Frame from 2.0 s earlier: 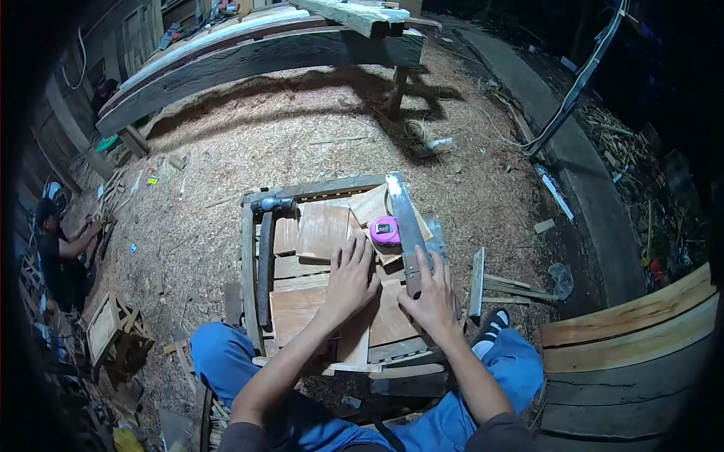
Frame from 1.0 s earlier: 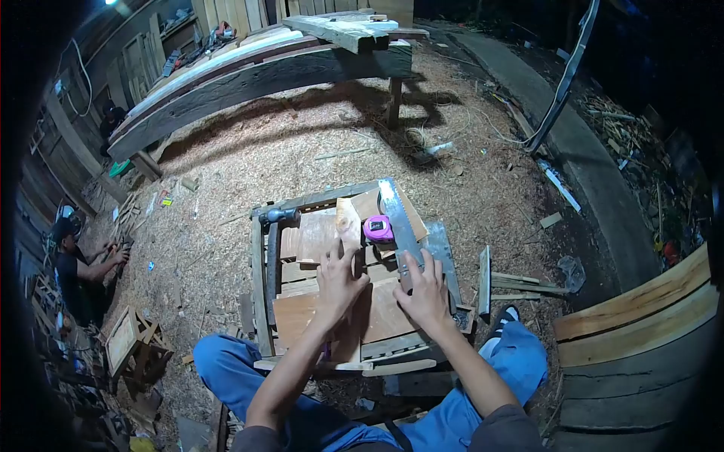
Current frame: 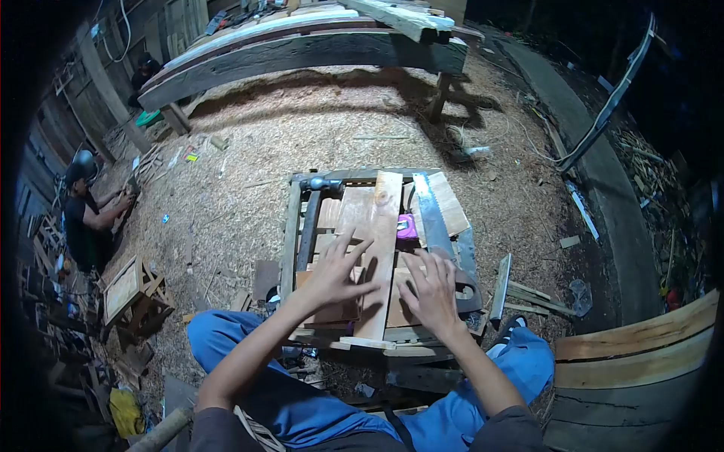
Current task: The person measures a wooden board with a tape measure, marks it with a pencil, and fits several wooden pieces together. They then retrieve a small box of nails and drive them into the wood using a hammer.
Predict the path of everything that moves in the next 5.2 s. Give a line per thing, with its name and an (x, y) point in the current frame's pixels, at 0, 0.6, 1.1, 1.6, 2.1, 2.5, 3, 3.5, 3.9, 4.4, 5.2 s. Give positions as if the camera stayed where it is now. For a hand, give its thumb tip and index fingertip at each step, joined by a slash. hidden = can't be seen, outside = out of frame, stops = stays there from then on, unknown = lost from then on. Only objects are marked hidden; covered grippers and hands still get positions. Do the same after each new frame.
T-shaped wooden plank assembly: (380, 258) (379, 250) (405, 232) (400, 242) (392, 251) (409, 242) (428, 241) (432, 241) (438, 238) (442, 241) (430, 240)
small plywood square: (322, 296) (331, 289) (338, 282) (338, 275) (315, 275) (322, 272) (322, 271) (322, 274) (320, 274) (317, 272) (314, 272)
purple pencil: (351, 324) (351, 324) (351, 324) (351, 324) (352, 314) (385, 311) (400, 283) (397, 286) (407, 261) (399, 269) (385, 269)
left hand: (373, 286)/(370, 240) (340, 321)/(352, 257) (341, 317)/(351, 252) (344, 306)/(354, 252) (346, 313)/(364, 306) (364, 304)/(375, 295) (382, 289)/(388, 280) (379, 292)/(377, 282) (392, 268)/(390, 261) (375, 262)/(380, 256) (378, 284)/(378, 240)
right hand: (401, 283)/(407, 253) (378, 297)/(388, 261) (415, 269)/(426, 237) (397, 305)/(406, 263) (398, 313)/(410, 262) (410, 309)/(425, 259) (425, 308)/(442, 258) (428, 309)/(445, 260) (432, 307)/(449, 258) (433, 309)/(452, 260) (424, 306)/(441, 260)

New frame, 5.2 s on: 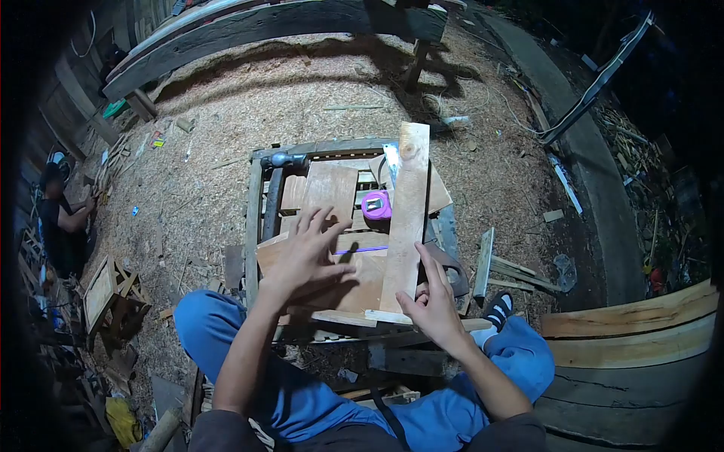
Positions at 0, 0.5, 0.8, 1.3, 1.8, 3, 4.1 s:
T-shaped wooden plank assembly: (407, 220) (374, 230) (372, 227) (378, 222) stops
small plywood square: (278, 262) (303, 262) (305, 261) (368, 273) (390, 255) (404, 263) (397, 262)
left hand: (351, 271)/(347, 221) (308, 296)/(302, 228) (309, 294)/(303, 225) (350, 292)/(378, 243) (358, 270)/(351, 231) (361, 269)/(362, 255) (360, 260)/(357, 250)
right hand: (403, 294)/(421, 243) (384, 294)/(395, 247) (383, 293)/(392, 247) (381, 288)/(396, 240) (411, 280)/(433, 232) (427, 271)/(435, 244) (423, 275)/(423, 256)

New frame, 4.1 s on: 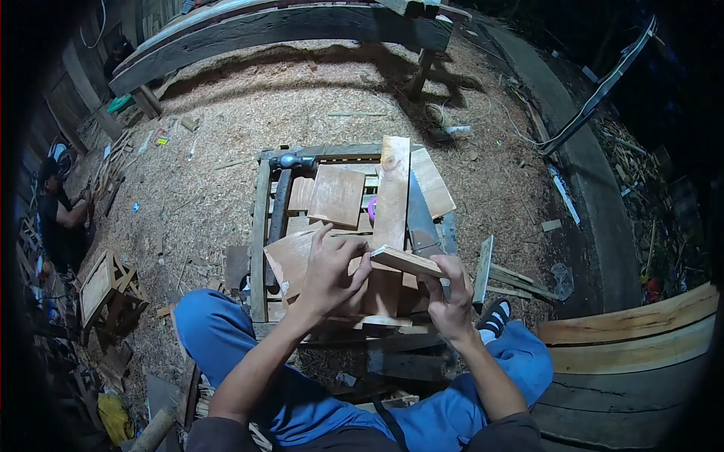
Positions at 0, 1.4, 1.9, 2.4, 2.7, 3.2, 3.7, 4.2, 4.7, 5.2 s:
small plywood square: (405, 262) (402, 266) (408, 260) (410, 267) (414, 268) (401, 259) (385, 277) stops
left hand: (369, 260)/(366, 251) (375, 271)/(379, 252) (381, 268)/(391, 249) (385, 276)/(388, 261) (384, 274)/(386, 256) (368, 270)/(376, 235) (351, 291)/(368, 259) (351, 294)/(364, 266) (348, 292)/(362, 262) (358, 285)/(365, 256)
right hand: (429, 276)/(431, 257) (434, 277)/(435, 264) (433, 271)/(439, 244) (431, 274)/(431, 259) (427, 273)/(430, 261) (432, 270)/(430, 248) (414, 289)/(414, 265) (413, 290)/(414, 267) (412, 290)/(414, 264) (416, 289)/(412, 276)

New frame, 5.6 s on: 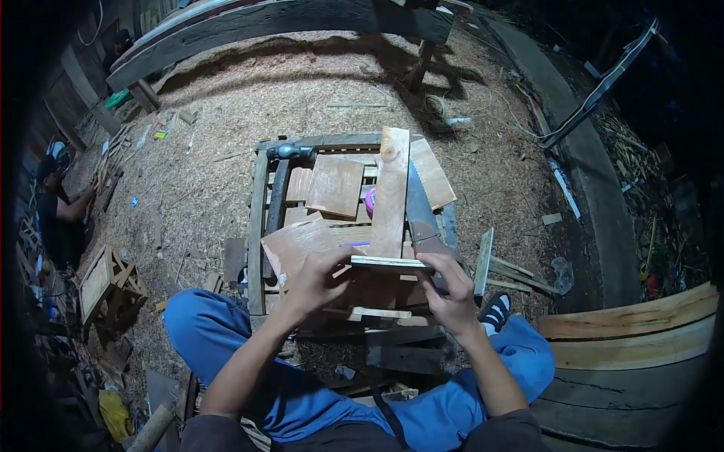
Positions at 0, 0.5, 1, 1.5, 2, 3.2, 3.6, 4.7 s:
T-shaped wooden plank assembly: (388, 219) (388, 219) (388, 219) (388, 219) (388, 219) (385, 222) (389, 215) (371, 201)
small plywood square: (389, 266) (392, 259) (395, 259) (399, 261) (398, 262) (418, 240) (438, 240) (495, 241)
left hand: (353, 276)/(363, 258) (354, 274)/(361, 251) (365, 252)/(367, 243) (364, 266)/(379, 241) (355, 276)/(387, 251) (377, 328)/(375, 285) (373, 310)/(389, 294) (354, 258)/(356, 238)
right hand: (421, 277)/(421, 255) (413, 279)/(410, 251) (428, 271)/(420, 254) (422, 270)/(407, 252) (420, 276)/(404, 259) (437, 268)/(440, 248) (456, 265)/(462, 246) (493, 261)/(520, 248)

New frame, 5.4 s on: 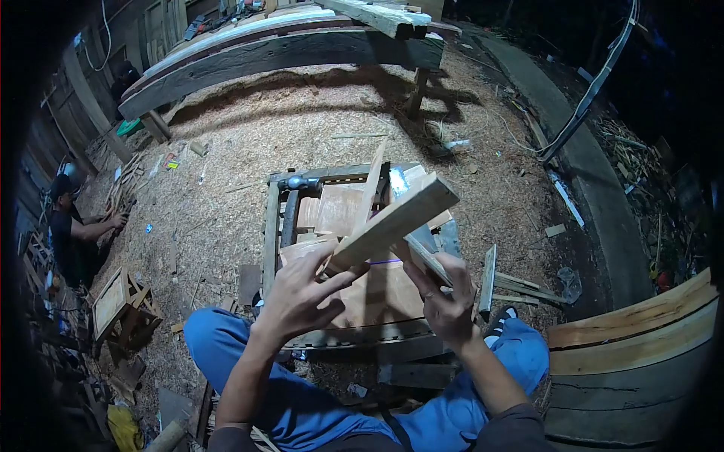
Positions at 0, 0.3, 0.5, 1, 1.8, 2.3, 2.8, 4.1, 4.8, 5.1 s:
T-shaped wooden plank assembly: (364, 215) (326, 216) (308, 214) (331, 223) (342, 223) (366, 234) (404, 238) stops
small plywood square: (424, 259) (390, 255) (389, 256) (385, 274) (388, 275) (398, 283) (414, 301) (414, 290) (416, 283) (416, 285)
left hand: (336, 298)/(358, 274) (315, 272)/(304, 229) (313, 265)/(275, 222) (324, 296)/(307, 271) (348, 274)/(320, 246) (365, 297)/(337, 276) (404, 303)/(383, 279) (367, 321)/(390, 285) (392, 332)/(397, 282) (389, 332)/(395, 283)
right hand: (427, 282)/(403, 265) (409, 280)/(392, 266) (413, 278)/(394, 261) (410, 291)/(390, 276) (420, 281)/(413, 265) (413, 294)/(413, 279) (413, 307)/(415, 293) (418, 296)/(416, 284) (421, 289)/(419, 274) (422, 291)/(418, 277)

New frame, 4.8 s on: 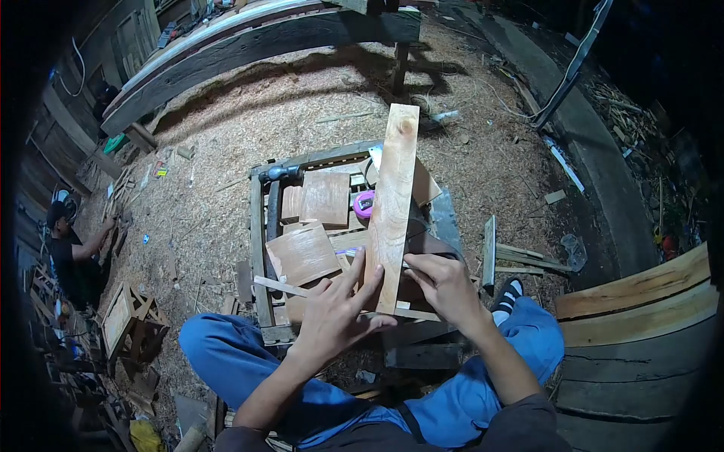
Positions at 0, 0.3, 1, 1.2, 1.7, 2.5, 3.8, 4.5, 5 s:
left hand: (385, 320)/(383, 267) (382, 319)/(382, 268) (379, 317)/(387, 268) (382, 317)/(389, 269) (380, 316)/(381, 272) (385, 314)/(385, 268) (388, 312)/(380, 266) (388, 317)/(371, 270) (384, 325)/(368, 257)

